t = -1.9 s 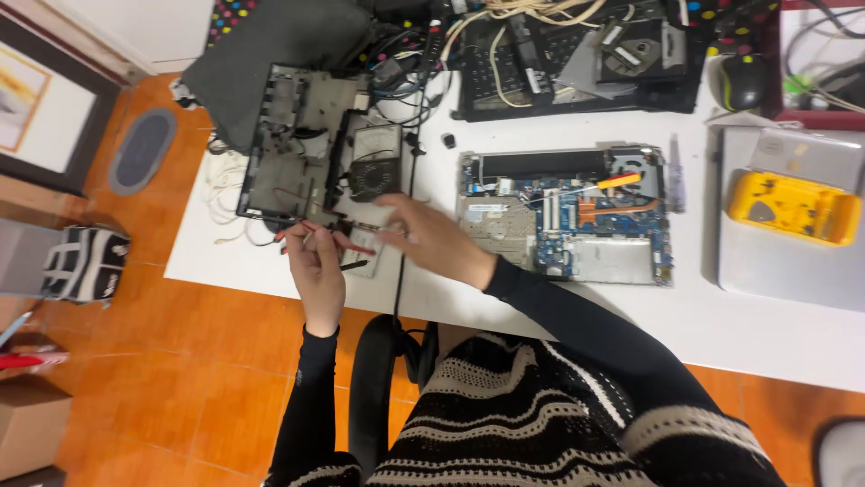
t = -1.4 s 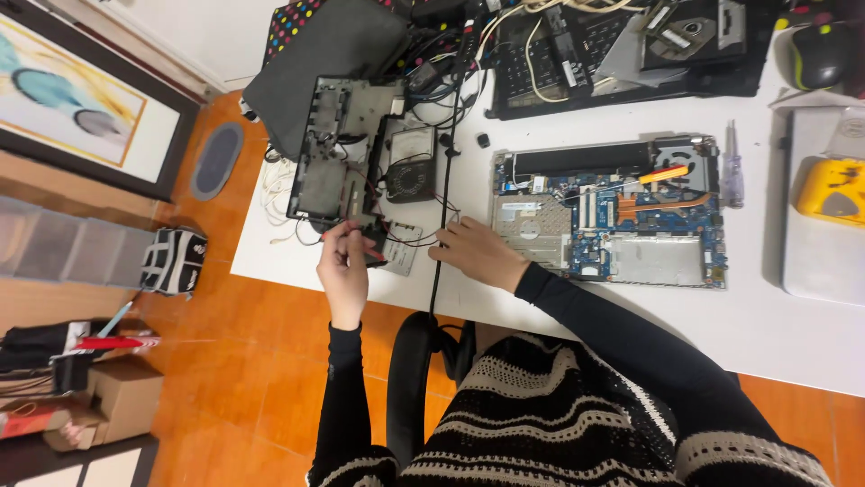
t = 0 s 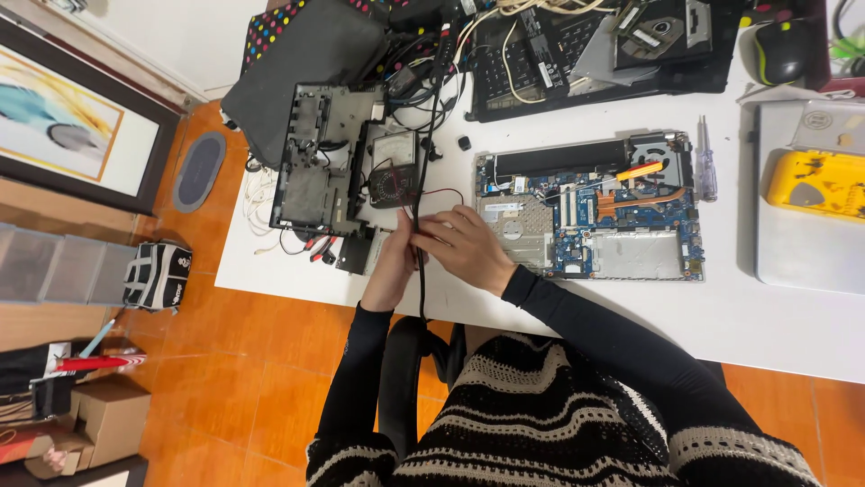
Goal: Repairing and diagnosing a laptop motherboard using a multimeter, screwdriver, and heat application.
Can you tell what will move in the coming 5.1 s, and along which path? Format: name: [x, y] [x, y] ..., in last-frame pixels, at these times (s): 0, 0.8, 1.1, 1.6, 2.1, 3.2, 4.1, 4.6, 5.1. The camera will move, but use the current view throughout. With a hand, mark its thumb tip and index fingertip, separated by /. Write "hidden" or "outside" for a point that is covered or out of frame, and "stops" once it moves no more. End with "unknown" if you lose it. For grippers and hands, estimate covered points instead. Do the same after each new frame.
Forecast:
red multimeter probe: hidden [434, 234] [438, 236] [443, 233] [442, 227] [479, 206] [441, 248] [449, 249] [442, 248]
thick black power cable: [416, 210] [408, 222] [406, 227] [415, 236] [417, 236] [404, 240] [426, 239] [430, 237] [425, 227]
left hand: [399, 212]/[433, 215] [420, 214]/[419, 213] [417, 217]/[421, 204] [417, 229]/[424, 200] [449, 275]/[419, 229] [412, 270]/[406, 235] [420, 250]/[424, 231] [419, 246]/[437, 241] [415, 242]/[427, 228]
right hand: [433, 244]/[415, 235] [422, 268]/[422, 221] [425, 263]/[418, 231] [433, 242]/[431, 224] [437, 234]/[442, 221] [507, 203]/[468, 194] [447, 251]/[431, 222] [450, 240]/[442, 232] [432, 223]/[432, 228]

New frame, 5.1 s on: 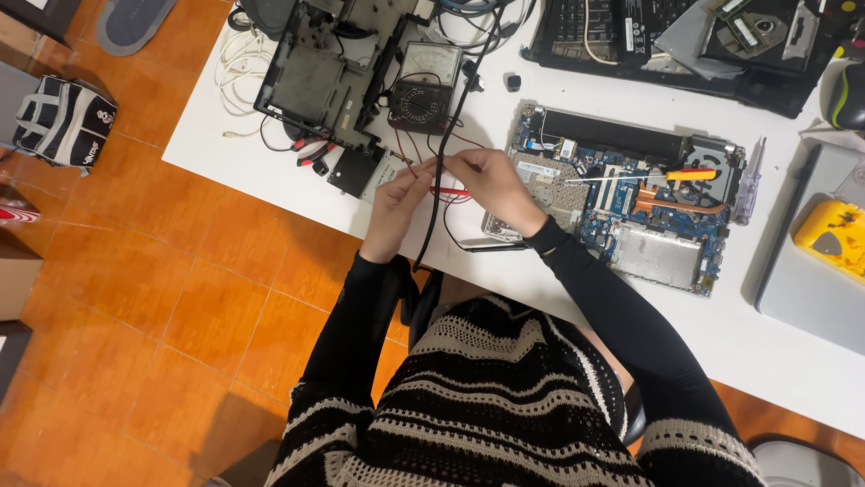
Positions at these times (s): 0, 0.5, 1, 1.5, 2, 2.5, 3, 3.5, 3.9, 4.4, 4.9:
red multimeter probe: [453, 192] [441, 187] [439, 176] [391, 155] [392, 156] [228, 101] [281, 216] [307, 272] [400, 266] [407, 275] [412, 273]
black multimeter probe: [493, 248] [493, 248] [493, 248] [391, 183] [429, 190] [511, 108] [614, 155] [690, 190] [701, 221] stops
left hand: [427, 178]/[441, 167] [418, 168]/[438, 161] [411, 153]/[433, 144] [386, 101]/[409, 85] [411, 80]/[439, 85] [144, 36]/[199, 31] [280, 128]/[285, 93] [303, 234]/[306, 219] [380, 239]/[387, 194] [415, 228]/[404, 178] [430, 220]/[416, 187]
right hand: [449, 162]/[444, 168] [439, 157]/[445, 149] [441, 156]/[445, 149] [445, 161]/[449, 153] [444, 122]/[434, 73] [612, 55]/[619, 92] [689, 87]/[685, 51] [654, 196]/[657, 175] [605, 241]/[606, 221] [467, 272]/[468, 258] [419, 261]/[437, 245]

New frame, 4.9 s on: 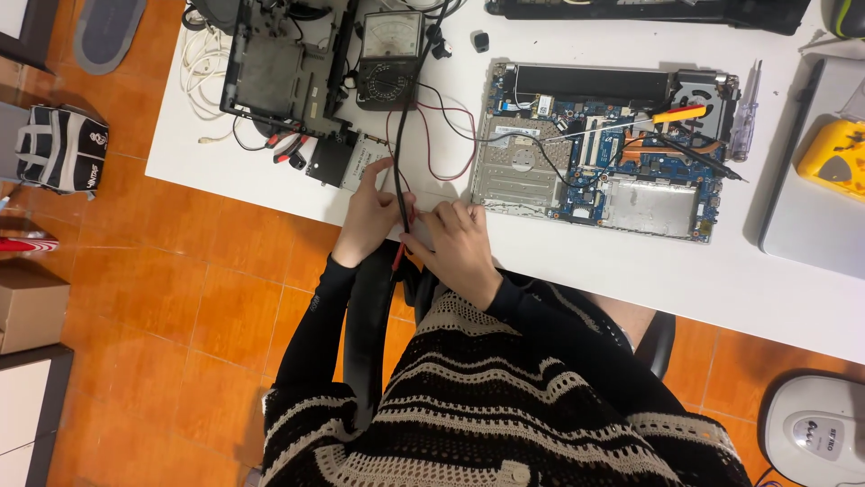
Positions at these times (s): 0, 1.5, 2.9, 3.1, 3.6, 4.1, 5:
red multimeter probe: [400, 252] hidden hidden hidden [393, 104] [499, 101] [745, 93]
black multimeter probe: [703, 158] [703, 158] hidden hidden [397, 119] [529, 139] [743, 170]
thick black power cable: [399, 142] [409, 144] [449, 134] [443, 130] [454, 133] [429, 128] [429, 128]
left hand: [411, 195]/[393, 163] [389, 188]/[391, 162] [436, 163]/[421, 142] [433, 151]/[425, 111] [330, 96]/[342, 102] outside [631, 167]/[634, 162]
right hand: [404, 239]/[420, 219] [554, 162]/[552, 143] [442, 156]/[416, 129] [431, 123]/[421, 135] [440, 122]/[439, 142] [462, 98]/[448, 91] [778, 76]/[710, 83]

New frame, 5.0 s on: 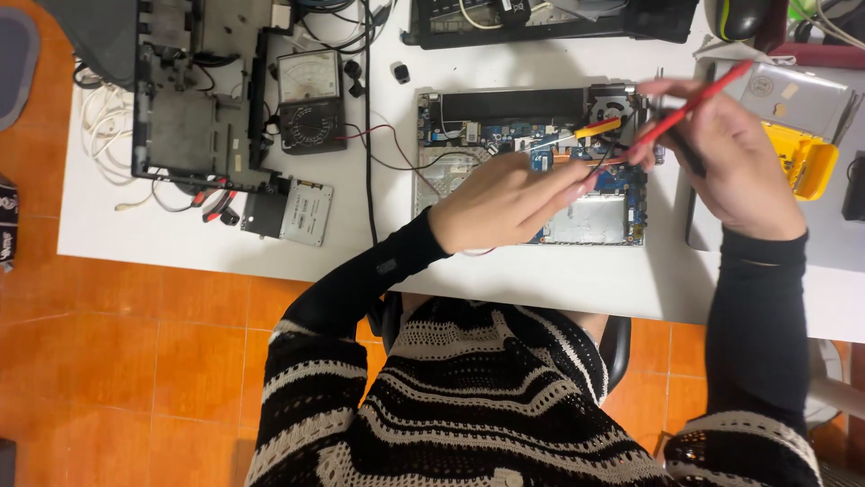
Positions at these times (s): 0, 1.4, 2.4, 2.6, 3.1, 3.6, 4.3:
red multimeter probe: [683, 112] [603, 82] [551, 122] [541, 117] [523, 136] [519, 143] [514, 144]
black multimeter probe: [687, 149] [446, 77] [440, 113] [440, 109] [447, 112] [451, 117] [452, 117]
left hand: [575, 197]/[578, 187] [411, 103]/[408, 106] [432, 95]/[433, 76] [432, 94]/[434, 70] [444, 100]/[450, 100] [444, 106]/[462, 105] [451, 109]/[467, 103]
right hand: [714, 99]/[648, 97] [595, 89]/[617, 40] [551, 125]/[558, 122] [542, 126]/[536, 118] [523, 137]/[516, 138] [515, 141]/[510, 142] [508, 146]/[505, 144]

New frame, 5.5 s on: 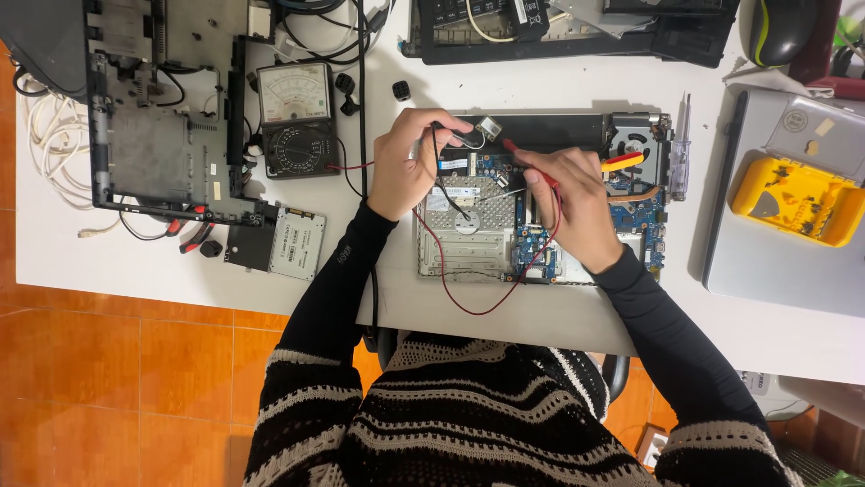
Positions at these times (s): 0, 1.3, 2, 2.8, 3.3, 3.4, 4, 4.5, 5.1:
left hand: [438, 124]/[449, 119] [444, 124]/[455, 121] [449, 126]/[461, 122] [450, 127]/[463, 121] [446, 127]/[463, 119] [445, 127]/[462, 118] [445, 122]/[457, 114] [452, 115]/[462, 109] [450, 118]/[468, 110]
right hand: [525, 174]/[520, 156] [517, 176]/[512, 157] [516, 183]/[510, 165] [515, 182]/[511, 163] [515, 184]/[510, 163] [515, 183]/[511, 162] [515, 181]/[510, 162] [510, 184]/[507, 163] [530, 167]/[524, 146]

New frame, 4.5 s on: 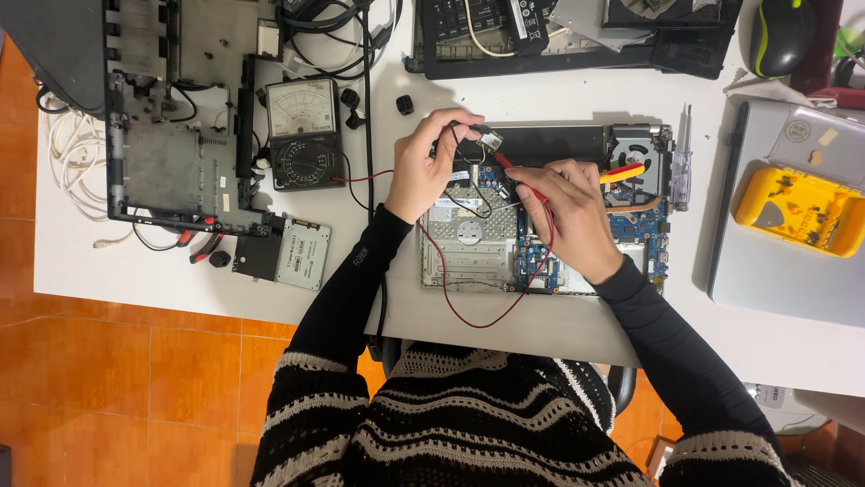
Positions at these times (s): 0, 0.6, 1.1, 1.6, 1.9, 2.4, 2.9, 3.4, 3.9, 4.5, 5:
red multimeter probe: [522, 180] [539, 166] [536, 165] [537, 165] [536, 163] [535, 162] [533, 164] stops
black multimeter probe: [464, 126] [466, 130] [467, 129] [468, 132] [471, 137] [469, 143] [462, 138] [460, 137] [456, 134] stops
left hand: [458, 126]/[469, 120] [457, 129]/[474, 121] [456, 128]/[473, 122] [455, 128]/[474, 121] [458, 132]/[481, 124] [456, 135]/[486, 127] [453, 135]/[480, 128] [452, 134]/[477, 125] [444, 130]/[471, 123] [450, 132]/[473, 125] [442, 129]/[464, 123]
right hand: [515, 193]/[512, 172] [534, 176]/[529, 156] [528, 179]/[523, 154] [529, 176]/[526, 154] [527, 179]/[526, 155] stops

